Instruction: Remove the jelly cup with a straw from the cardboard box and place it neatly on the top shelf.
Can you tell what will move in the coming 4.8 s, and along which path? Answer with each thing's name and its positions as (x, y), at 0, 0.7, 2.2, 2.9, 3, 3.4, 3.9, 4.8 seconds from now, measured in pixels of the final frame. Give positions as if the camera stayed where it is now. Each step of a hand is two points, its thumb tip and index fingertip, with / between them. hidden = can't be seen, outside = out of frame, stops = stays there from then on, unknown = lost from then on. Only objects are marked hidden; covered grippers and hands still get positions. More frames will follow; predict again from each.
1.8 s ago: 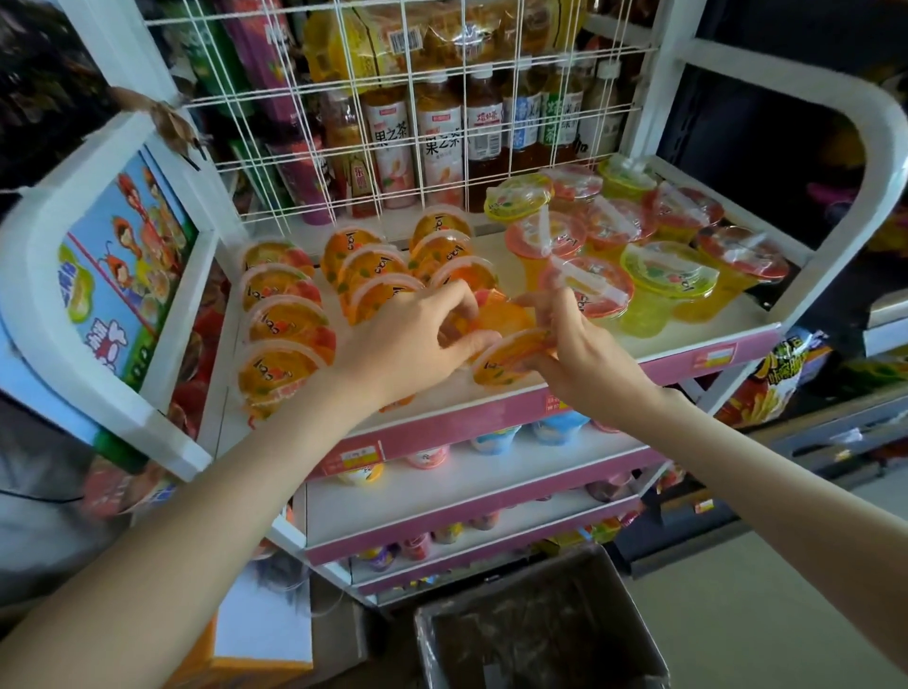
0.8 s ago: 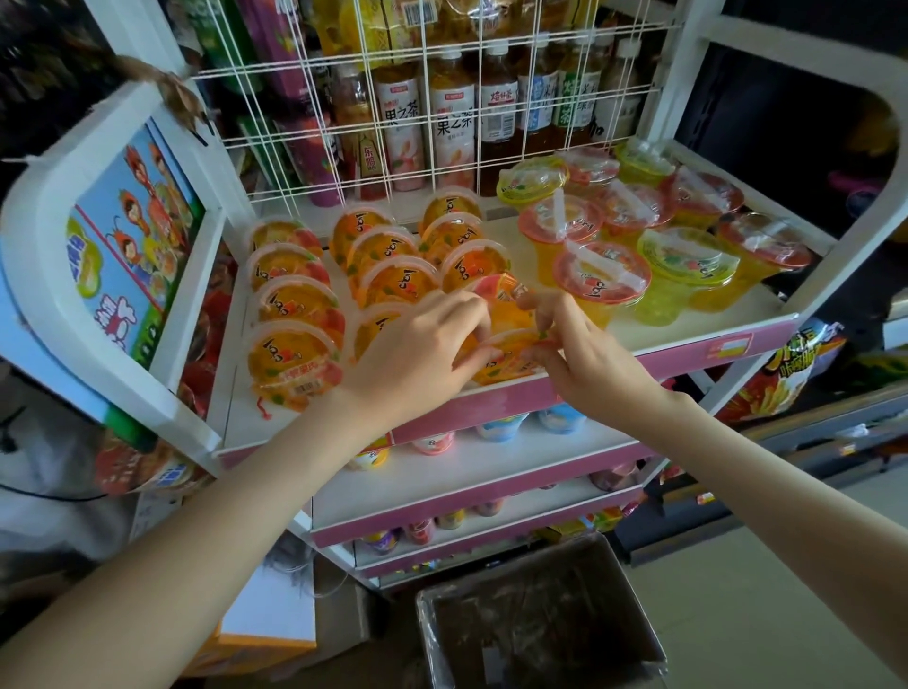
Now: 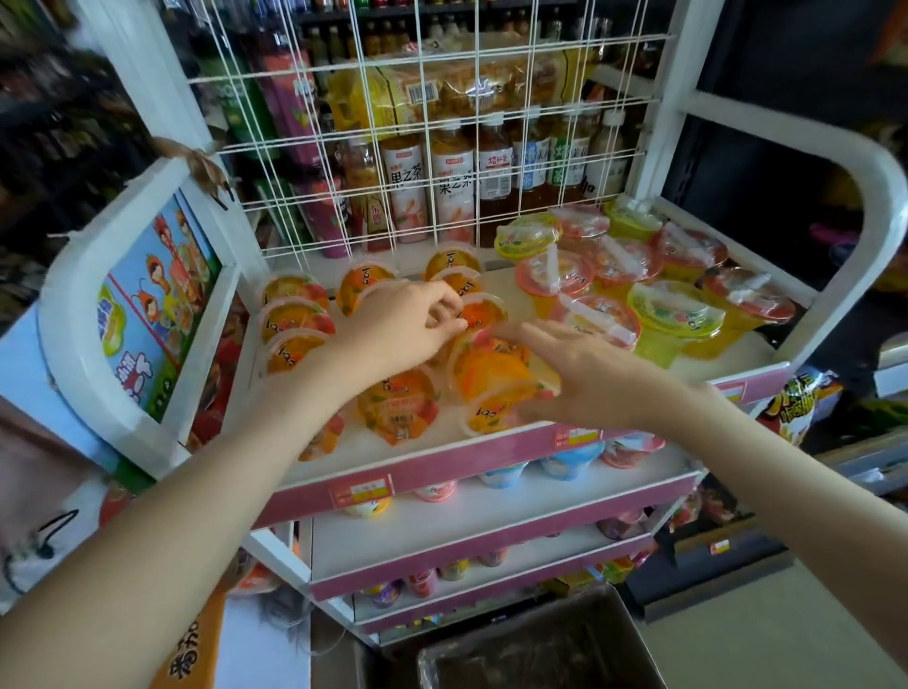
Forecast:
orange fruit jelly cup: (505, 406) (503, 404) (495, 396) (490, 395) (490, 400) (487, 398) (499, 396) (499, 396)
pink-lidded jelly cup with straw: (597, 322) (597, 322) (597, 322) (597, 322) (597, 322) (597, 322) (597, 322) (584, 339)
left hand: (466, 320)/(466, 307) (467, 321)/(457, 335) (455, 266)/(446, 268) (439, 245)/(441, 226) (446, 249)/(447, 244) (422, 248)/(417, 249) (497, 262)/(494, 249) (582, 283)/(539, 288)
right hand: (502, 406)/(484, 326) (503, 410)/(492, 344) (489, 403)/(477, 302) (484, 408)/(473, 301) (493, 437)/(483, 323) (500, 410)/(476, 308) (531, 364)/(528, 258) (585, 383)/(565, 298)

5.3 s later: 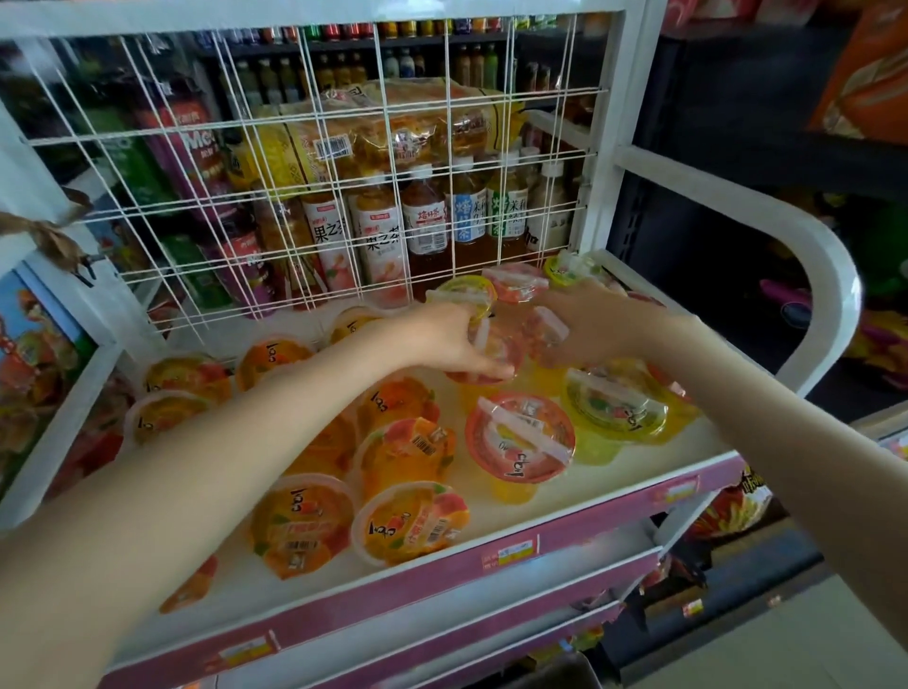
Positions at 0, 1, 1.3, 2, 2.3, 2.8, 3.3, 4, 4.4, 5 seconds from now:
green-lidded jelly cup with straw: (461, 297) (456, 298) (450, 299) (443, 305) stops
left hand: (517, 366)/(476, 318) (491, 313)/(442, 277) (486, 313)/(438, 270) (556, 307)/(522, 268) (534, 302)/(512, 261) (544, 286)/(523, 268) (589, 345)/(554, 331) (645, 453)/(636, 360) (632, 458)/(648, 352) (646, 452)/(592, 355)
right hand: (533, 362)/(522, 323) (497, 313)/(512, 270) (489, 307)/(502, 268) (564, 304)/(568, 260) (565, 310)/(555, 265) (600, 324)/(592, 293) (607, 349)/(593, 307) (683, 415)/(622, 328) (700, 399)/(635, 340) (680, 424)/(676, 339)

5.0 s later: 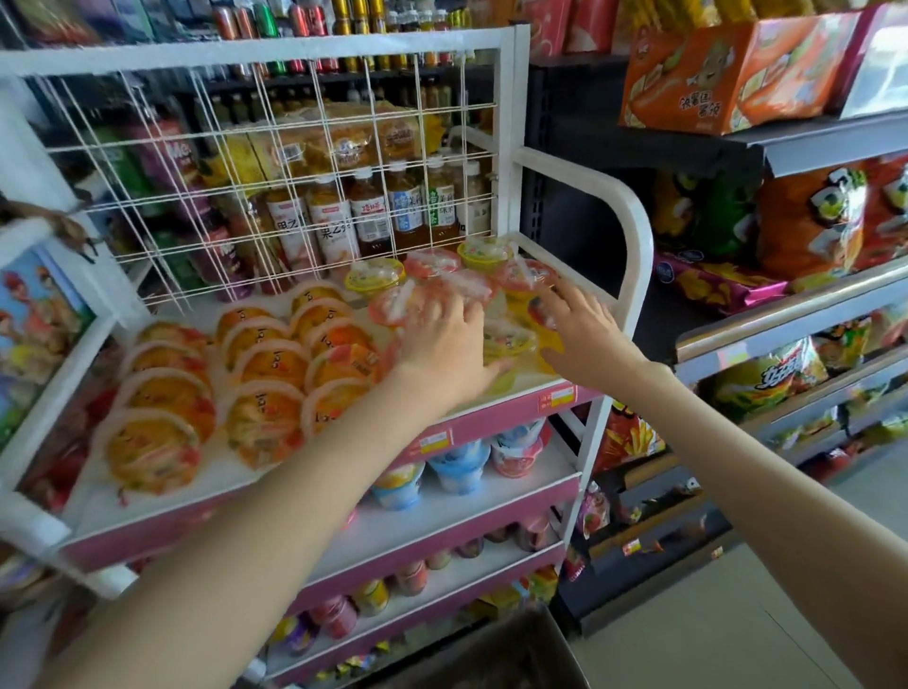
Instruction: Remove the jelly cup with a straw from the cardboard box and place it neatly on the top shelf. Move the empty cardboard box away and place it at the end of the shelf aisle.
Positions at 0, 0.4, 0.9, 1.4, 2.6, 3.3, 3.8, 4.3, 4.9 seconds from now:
left hand: (511, 357)/(475, 295) (475, 415)/(468, 360) (287, 600)/(232, 582) (279, 528)/(182, 528) (292, 570)/(224, 585) (412, 481)/(350, 481) (475, 487)/(443, 465) (495, 541)/(474, 508) outside
right hand: (545, 344)/(538, 282) (508, 427)/(491, 363) (365, 591)/(371, 527) (313, 542)/(335, 490) (335, 552)/(360, 500) (431, 483)/(473, 452) (492, 469)/(539, 428) (528, 519)/(562, 483) outside

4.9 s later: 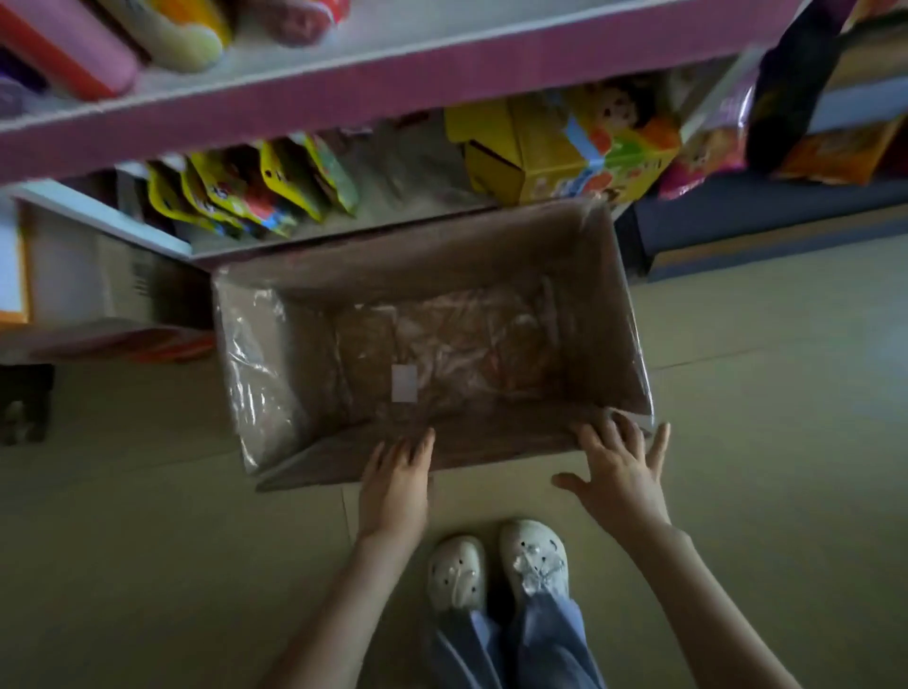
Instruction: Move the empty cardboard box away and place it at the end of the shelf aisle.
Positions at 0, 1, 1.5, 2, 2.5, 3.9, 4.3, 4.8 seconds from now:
plastic-lined cardboard box: (437, 345) (458, 439) (451, 439) (401, 555) outside hidden hidden hidden
left hand: (424, 465)/(431, 411) (449, 521)/(444, 510) (412, 552)/(432, 528) outside/(363, 676) outside unknown
right hand: (553, 485)/(572, 428) (578, 509)/(594, 470) (565, 568)/(549, 549) outside/(522, 663) outside unknown

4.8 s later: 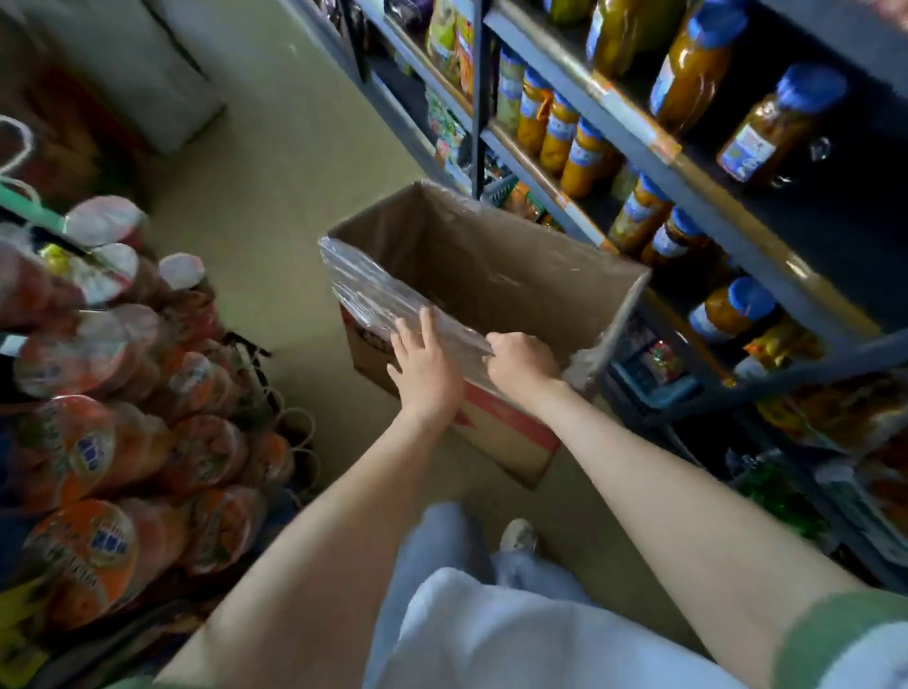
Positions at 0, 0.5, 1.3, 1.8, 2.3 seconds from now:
plastic-lined cardboard box: (475, 324) (364, 160) outside (153, 10) (171, 63)
left hand: (441, 362)/(424, 305) (356, 162)/(333, 155) (209, 4)/(196, 20) (149, 45)/(150, 36) (189, 97)/(188, 97)
right hand: (494, 350)/(489, 354) (375, 165)/(382, 176) (216, 1)/(229, 16) (212, 34)/(198, 29) (213, 79)/(203, 74)

